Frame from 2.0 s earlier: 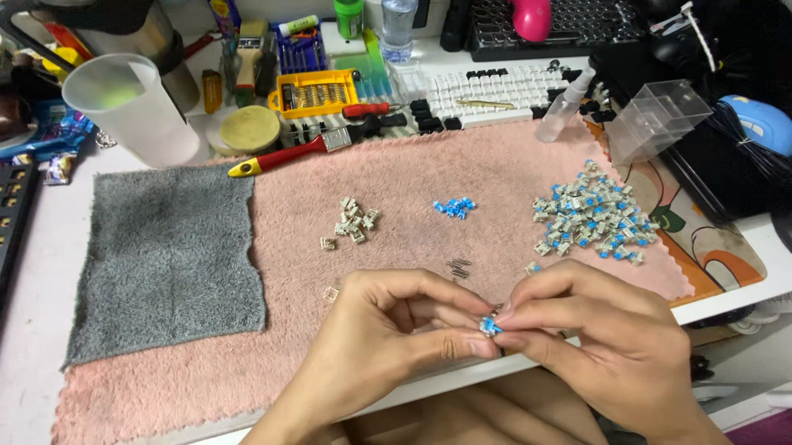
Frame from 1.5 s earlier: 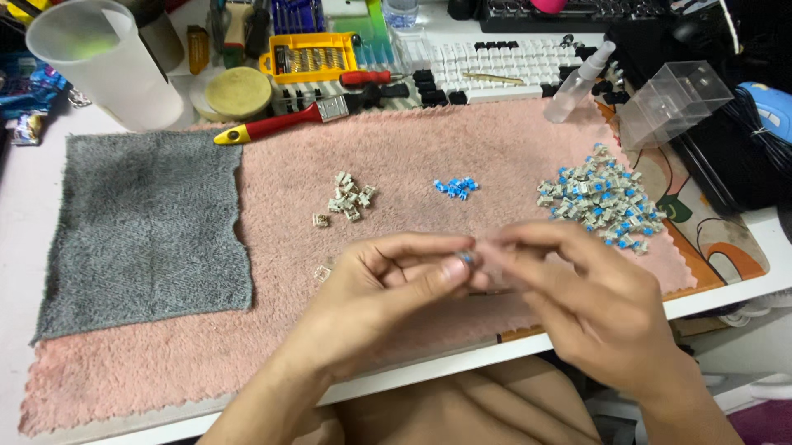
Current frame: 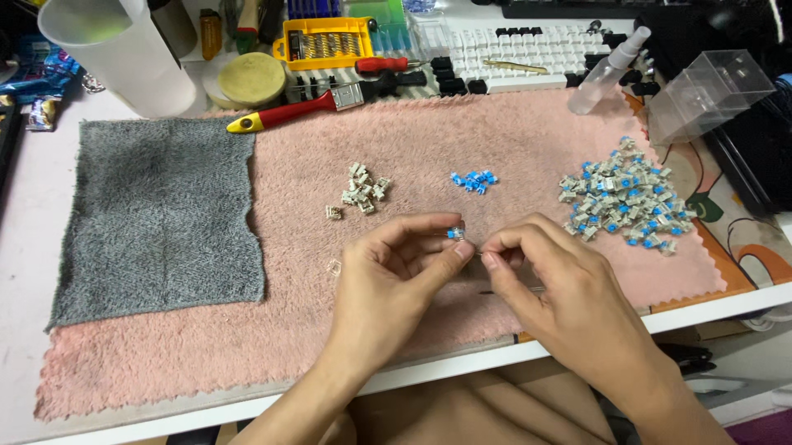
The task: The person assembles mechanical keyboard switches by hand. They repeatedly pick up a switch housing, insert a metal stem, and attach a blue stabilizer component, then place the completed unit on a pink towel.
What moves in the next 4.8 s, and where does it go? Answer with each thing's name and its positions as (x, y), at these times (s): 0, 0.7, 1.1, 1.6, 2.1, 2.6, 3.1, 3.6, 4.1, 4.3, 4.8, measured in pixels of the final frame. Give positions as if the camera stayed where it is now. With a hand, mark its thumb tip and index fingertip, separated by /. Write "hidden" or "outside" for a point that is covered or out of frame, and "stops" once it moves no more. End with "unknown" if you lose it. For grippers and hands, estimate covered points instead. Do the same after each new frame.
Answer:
clear switch top with blue stem: (455, 234) (447, 226) (452, 229) (471, 242) (469, 243) (479, 235) (441, 205) (454, 226) (493, 276) (506, 288) (515, 294)
small metal spring: (478, 251) (487, 238) (478, 255) (497, 242) (484, 242) hidden hidden hidden (514, 277) (523, 290) (525, 294)
beige switch bottom housing: hidden hidden hidden hidden hidden hidden hidden (549, 208) (544, 275) (538, 285) (537, 291)
left hand: (467, 255)/(460, 224) (459, 246)/(451, 216) (460, 250)/(455, 221) (476, 267)/(477, 231) (476, 266)/(474, 231) (464, 247)/(473, 226) (426, 220)/(431, 201) (453, 245)/(446, 213) (501, 303)/(488, 255) (517, 315)/(501, 258) (527, 318)/(507, 261)
right hand: (493, 263)/(489, 258) (500, 242)/(485, 224) (483, 270)/(475, 248) (515, 252)/(501, 233) (508, 255)/(486, 228) (411, 196)/(385, 165) (451, 179)/(427, 167) (548, 226)/(532, 192) (549, 291)/(538, 261) (541, 300)/(535, 267) (538, 307)/(532, 273)

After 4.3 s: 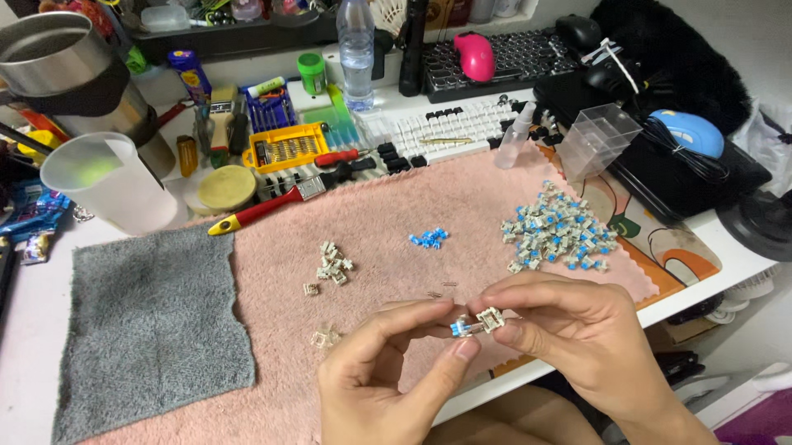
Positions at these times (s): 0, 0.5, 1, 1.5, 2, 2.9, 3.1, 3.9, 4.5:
clear switch top with blue stem: (460, 328) (467, 331) (473, 339) (480, 368) (470, 384) (474, 328) (490, 295) (486, 285) hidden
beige switch bottom housing: (491, 320) (489, 326) (490, 340) (495, 366) (481, 382) (482, 330) (500, 299) (493, 289) hidden
left hand: (474, 349)/(452, 304) (481, 349)/(455, 306) (483, 356)/(453, 297) (476, 383)/(455, 301) (472, 402)/(456, 298) (454, 363)/(410, 275) (460, 368)/(458, 323) (492, 371)/(480, 284) (356, 329)/(364, 296)
right hand: (497, 333)/(486, 306) (493, 339)/(482, 311) (503, 345)/(491, 328) (521, 361)/(509, 359) (515, 375)/(504, 380) (489, 330)/(495, 319) (511, 309)/(519, 291) (500, 299)/(517, 284) (561, 236)/(551, 228)

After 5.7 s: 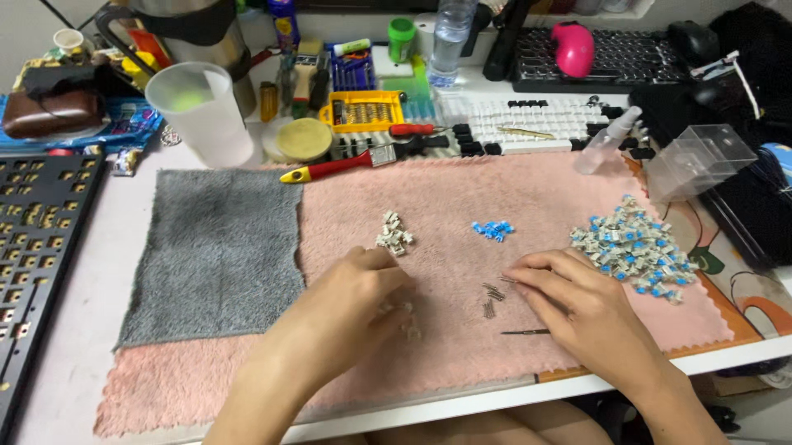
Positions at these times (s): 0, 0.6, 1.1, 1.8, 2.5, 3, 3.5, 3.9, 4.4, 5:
clear switch top housing: hidden hidden hidden (447, 282) (504, 294) (517, 315) (526, 323) (530, 327) (527, 331) (449, 254)
blue switch stem: hidden hidden hidden hidden (526, 295) (525, 319) (530, 326) (534, 328) (533, 330) (449, 255)
left hand: (405, 312)/(405, 306) (408, 321)/(406, 311) (442, 298)/(441, 283) (450, 301)/(453, 261) (496, 309)/(500, 284) (516, 333)/(504, 251) (527, 335)/(531, 309) (528, 339)/(530, 322) (527, 341)/(529, 326) (440, 257)/(448, 240)
right hand: (521, 288)/(505, 273) (502, 286)/(496, 275) (531, 250)/(514, 238) (496, 246)/(498, 234) (536, 313)/(526, 289) (533, 340)/(544, 300) (536, 342)/(542, 331) (541, 347)/(543, 334) (537, 346)/(542, 335) (523, 338)/(518, 324)

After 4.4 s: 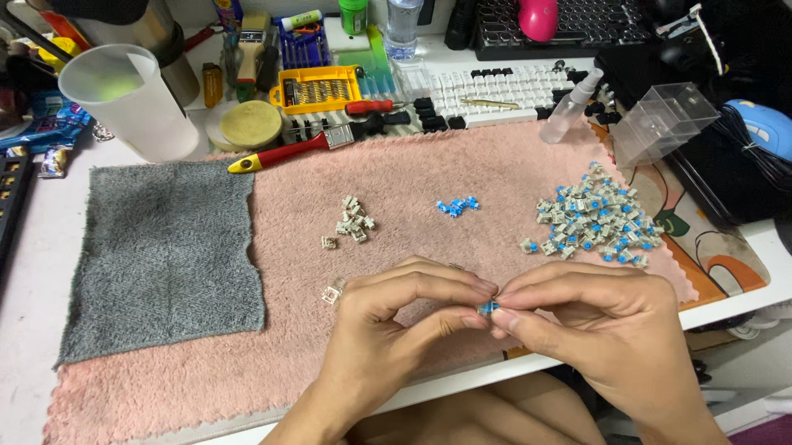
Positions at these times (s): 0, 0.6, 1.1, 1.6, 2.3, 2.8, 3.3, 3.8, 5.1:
clear switch top housing: (485, 309) (410, 235) (441, 264) (391, 345) (388, 350) (371, 328) (372, 330) (376, 360) (376, 363)
blue switch stem: (491, 308) (410, 236) (439, 264) (389, 346) (385, 351) (369, 329) (370, 331) (373, 361) (370, 365)
small metal spring: hidden hidden hidden (411, 347) (393, 349) (380, 327) (381, 330) (387, 358) (401, 352)
beige switch bottom housing: hidden hidden hidden hidden hidden hidden (403, 250) (438, 334) (427, 341)
left hand: (483, 321)/(485, 305) (399, 238)/(409, 220) (433, 280)/(439, 252) (392, 368)/(391, 338) (391, 374)/(390, 336) (369, 348)/(372, 320) (370, 351)/(375, 321) (384, 378)/(380, 352) (383, 380)/(376, 358)
right hand: (497, 324)/(502, 312) (490, 315)/(485, 300) (467, 309)/(470, 306) (427, 347)/(418, 339) (404, 367)/(396, 351) (376, 242)/(367, 223) (409, 262)/(394, 237) (451, 340)/(433, 323) (437, 348)/(427, 333)

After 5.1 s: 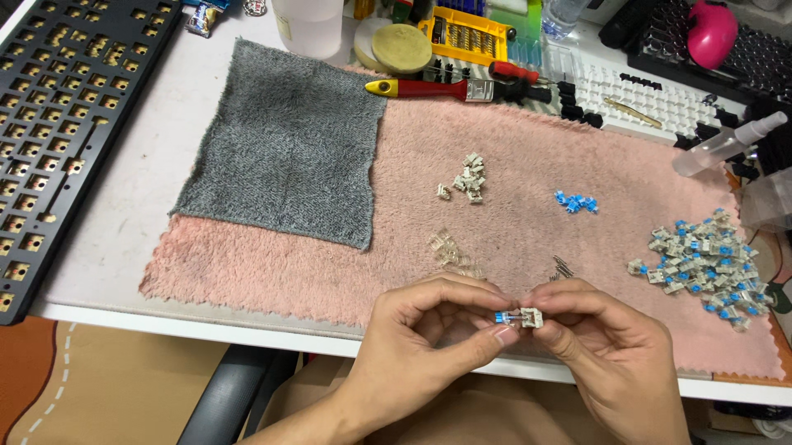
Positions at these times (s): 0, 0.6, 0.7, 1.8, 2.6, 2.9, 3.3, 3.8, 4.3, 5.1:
clear switch top housing: (509, 318) (511, 320) (512, 322) (663, 420) hidden hidden hidden hidden hidden hidden
blue switch stem: (501, 318) (505, 320) (506, 322) (655, 419) (670, 376) (613, 323) (645, 310) (647, 308) hidden hidden
beige switch bottom housing: (531, 318) (527, 320) (527, 322) (676, 423) (631, 348) (619, 328) (649, 316) (651, 313) hidden hidden
left hand: (512, 336)/(510, 313) (517, 337)/(513, 316) (517, 338)/(514, 315) (654, 434)/(673, 318) (717, 397)/(735, 303) (690, 386)/(695, 293) (685, 409)/(719, 334) (673, 403)/(713, 326) (462, 239)/(480, 203) (450, 240)/(458, 223)
right hand: (539, 328)/(533, 310) (537, 333)/(531, 313) (534, 336)/(529, 314) (660, 434)/(673, 420) (650, 374)/(654, 364) (630, 340)/(633, 321) (661, 327)/(668, 312) (664, 324)/(669, 312) (741, 253)/(739, 231) (590, 206)/(589, 186)

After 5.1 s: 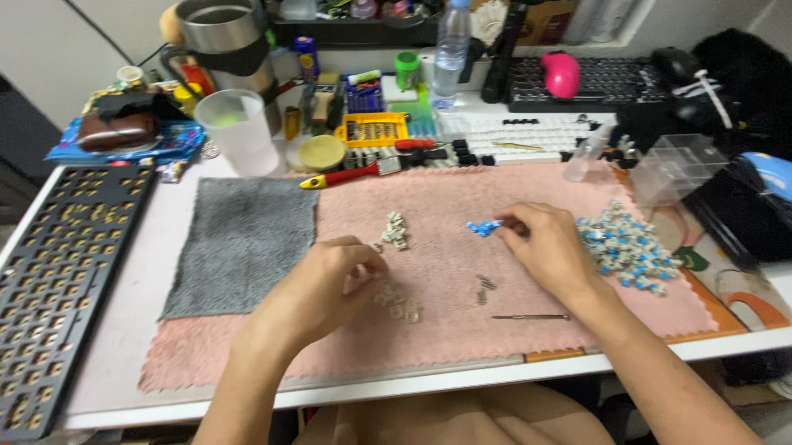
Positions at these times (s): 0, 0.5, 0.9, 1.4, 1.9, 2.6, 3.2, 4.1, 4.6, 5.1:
clear switch top housing: hidden hidden hidden (501, 289) (511, 316) (521, 320) (516, 321) (511, 317) stops
blue switch stem: hidden hidden (504, 271) (513, 294) (516, 319) (528, 323) (522, 322) (516, 318) (519, 316) (511, 316)
left hand: (376, 288)/(382, 273) (395, 296)/(402, 291) (417, 251)/(429, 246) (500, 308)/(494, 267) (521, 337)/(516, 308) (530, 350)/(517, 308) (526, 343)/(517, 320) (512, 339)/(506, 272) (515, 337)/(504, 264) (516, 335)/(505, 262)
right hand: (500, 232)/(493, 217) (522, 251)/(512, 245) (513, 278)/(491, 263) (521, 303)/(516, 293) (528, 326)/(522, 317) (549, 325)/(540, 318) (539, 324)/(533, 317) (567, 323)/(525, 313) (574, 330)/(531, 312) (546, 330)/(522, 311)

